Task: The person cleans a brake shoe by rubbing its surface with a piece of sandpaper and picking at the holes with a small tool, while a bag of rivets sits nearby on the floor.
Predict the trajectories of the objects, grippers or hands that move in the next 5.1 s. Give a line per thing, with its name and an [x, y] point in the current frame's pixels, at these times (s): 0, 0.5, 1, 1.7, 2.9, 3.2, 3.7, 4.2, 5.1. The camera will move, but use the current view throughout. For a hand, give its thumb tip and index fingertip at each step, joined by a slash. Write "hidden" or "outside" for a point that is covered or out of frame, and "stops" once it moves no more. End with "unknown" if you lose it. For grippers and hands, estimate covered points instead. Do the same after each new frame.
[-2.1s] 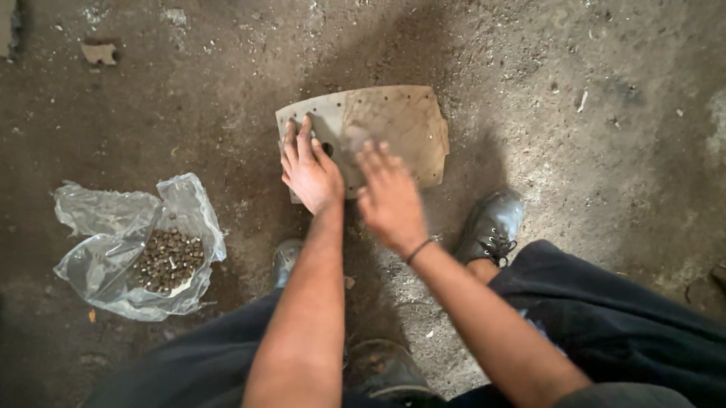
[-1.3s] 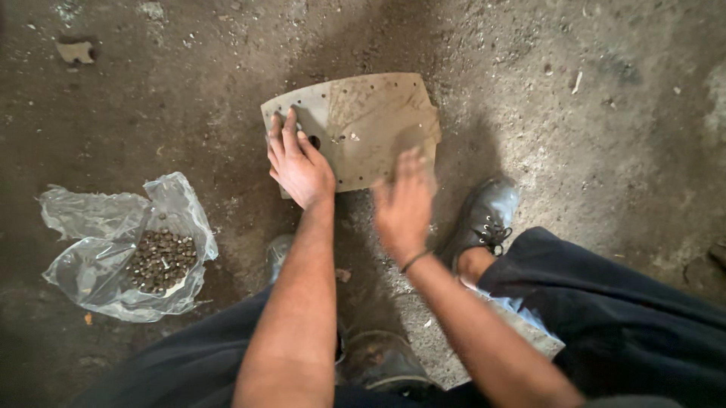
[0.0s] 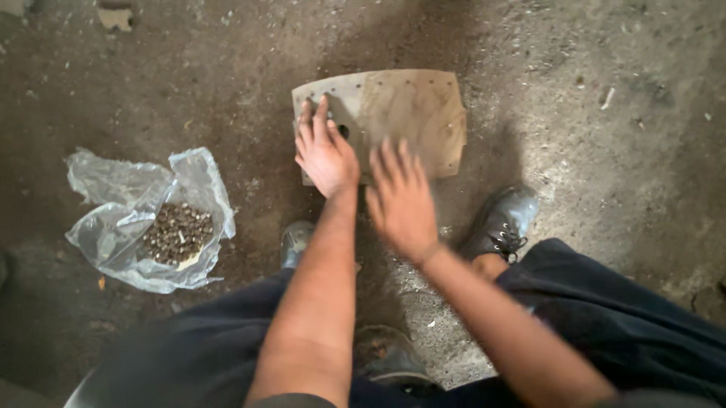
piece of sandpaper: [388, 147] [373, 162] [384, 146] [419, 98] [461, 117] [443, 141] [430, 106] [380, 82] [376, 111]
right hand: [370, 192]/[376, 152] [366, 202]/[362, 161] [373, 191]/[373, 145] [393, 140]/[409, 102] [448, 109]/[470, 108] [392, 171]/[435, 147] [390, 150]/[424, 116] [368, 130]/[375, 97] [376, 141]/[368, 119]

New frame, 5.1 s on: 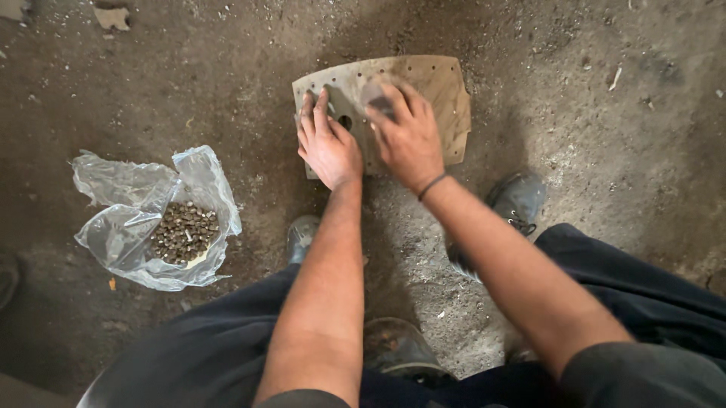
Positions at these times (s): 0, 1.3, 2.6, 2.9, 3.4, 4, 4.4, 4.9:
piece of sandpaper: [380, 97] [413, 100] [437, 164] [441, 157] [427, 148] [423, 71] [391, 84] [395, 50]
right hand: [380, 128]/[372, 106] [388, 155]/[402, 116] [402, 183]/[429, 160] [416, 170]/[427, 159] [391, 174]/[424, 139] [395, 102]/[408, 75] [363, 138]/[366, 106] [364, 97]/[372, 64]

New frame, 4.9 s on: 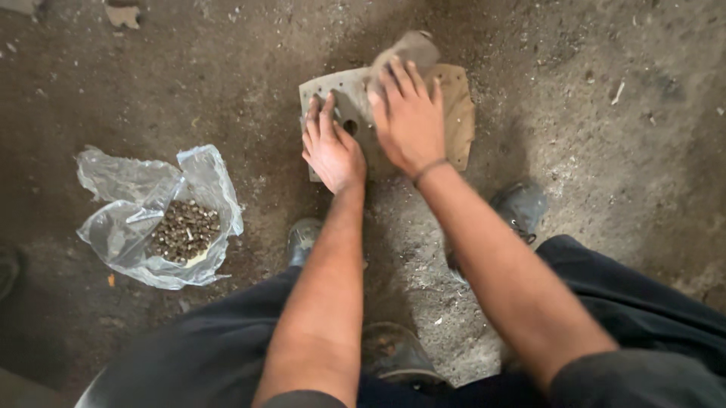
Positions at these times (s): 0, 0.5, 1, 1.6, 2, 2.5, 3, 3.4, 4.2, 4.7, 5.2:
piece of sandpaper: [406, 59] [439, 101] [428, 79] [463, 77] [459, 76] [466, 76] [476, 102] [471, 100] [451, 103] [403, 84] [383, 108]
left hand: [336, 125]/[328, 95] [336, 125]/[328, 98] [337, 124]/[331, 95] [335, 123]/[329, 96] [338, 123]/[332, 94] [337, 122]/[330, 93] [340, 119]/[333, 90] [337, 121]/[331, 93] [336, 127]/[328, 97] [340, 138]/[328, 109] [321, 170]/[342, 162]
right hand: [374, 104]/[383, 72] [413, 121]/[447, 92] [387, 121]/[403, 80] [450, 75]/[461, 59] [430, 88]/[441, 74] [452, 83]/[462, 70] [464, 123]/[470, 101] [464, 106]/[469, 95] [418, 127]/[440, 96] [384, 119]/[388, 90] [369, 145]/[370, 118]

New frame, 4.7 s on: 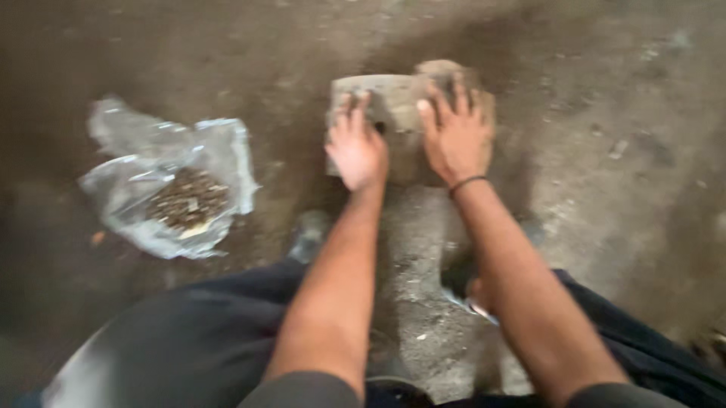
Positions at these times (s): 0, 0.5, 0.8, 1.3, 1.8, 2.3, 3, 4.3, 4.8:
curved metal brake shoe: [408, 127] [406, 120] [406, 124] [397, 101] [462, 104] [426, 94] [401, 111] [377, 135] [365, 140]
piece of sandpaper: [442, 84] [419, 103] [414, 118] [421, 85] [466, 127] [431, 121] [414, 104] [390, 133] [389, 129]
handful of small dark metal scraps: hidden hidden hidden [424, 162] hidden hidden hidden [439, 160] [456, 149]
left hand: [367, 126]/[362, 95] [339, 155]/[359, 152] [333, 150]/[363, 130] [351, 126]/[373, 109] [417, 59]/[432, 56] [393, 42]/[399, 44] [345, 46]/[375, 46] [376, 88]/[317, 72] [368, 86]/[319, 89]
right hand: [417, 114]/[426, 87] [398, 137]/[404, 111] [395, 157]/[395, 126] [415, 110]/[411, 87] [458, 168]/[468, 128] [419, 163]/[430, 124] [416, 118]/[491, 63] [430, 161]/[438, 153] [480, 135]/[459, 140]

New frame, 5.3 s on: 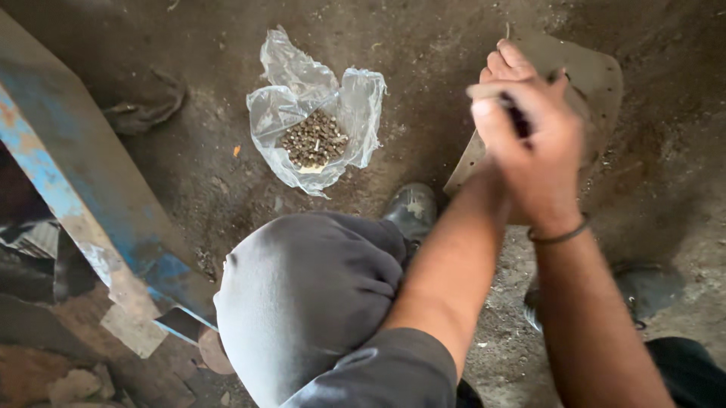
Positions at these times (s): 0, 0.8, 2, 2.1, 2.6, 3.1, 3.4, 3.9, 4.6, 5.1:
curved metal brake shoe: [544, 125] [526, 145] [535, 135] [533, 132] [537, 129] [541, 126] [540, 126] [545, 119] [553, 124] [550, 125]
piece of sandpaper: [576, 108] [556, 115] [600, 80] [572, 139] [528, 138] [529, 100] [523, 51] [514, 68] [574, 55] [588, 59]
left hand: [555, 72]/[495, 43] [512, 63]/[485, 59] [506, 70]/[484, 85] [505, 71]/[483, 83] [466, 56]/[467, 54] [458, 67]/[478, 63] [460, 64]/[477, 59] [473, 59]/[478, 56] [501, 60]/[491, 79] [507, 64]/[497, 85]
right hand: [484, 114]/[482, 98] [524, 156]/[544, 121] [576, 94]/[601, 70] [522, 170]/[559, 135] [500, 166]/[525, 126] [502, 138]/[512, 100] [525, 75]/[517, 51] [519, 90]/[510, 67] [567, 39]/[563, 56] [586, 50]/[584, 54]

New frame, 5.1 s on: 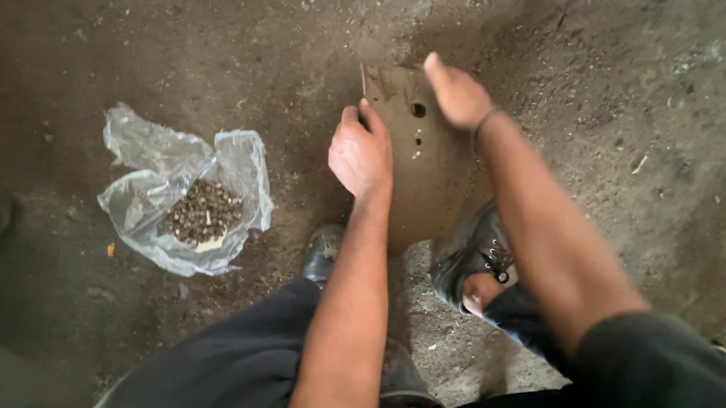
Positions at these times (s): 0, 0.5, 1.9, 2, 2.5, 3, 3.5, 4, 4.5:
piece of sandpaper: [434, 77] [452, 88] [451, 154] [425, 194] [417, 174] [387, 121] [377, 75] [426, 71] [441, 80]
left hand: [363, 102]/[362, 120] [366, 100]/[364, 121] [361, 101]/[358, 110] [360, 102]/[360, 113] [346, 97]/[358, 109] [320, 105]/[360, 110] [317, 101]/[358, 99] [351, 93]/[354, 114] [364, 104]/[358, 127]
right hand: [429, 71]/[430, 70] [440, 98]/[450, 75] [405, 192]/[440, 149] [385, 242]/[422, 194] [381, 219]/[407, 172] [376, 162]/[382, 124] [371, 88]/[371, 69] [428, 66]/[422, 73] [438, 81]/[440, 76]

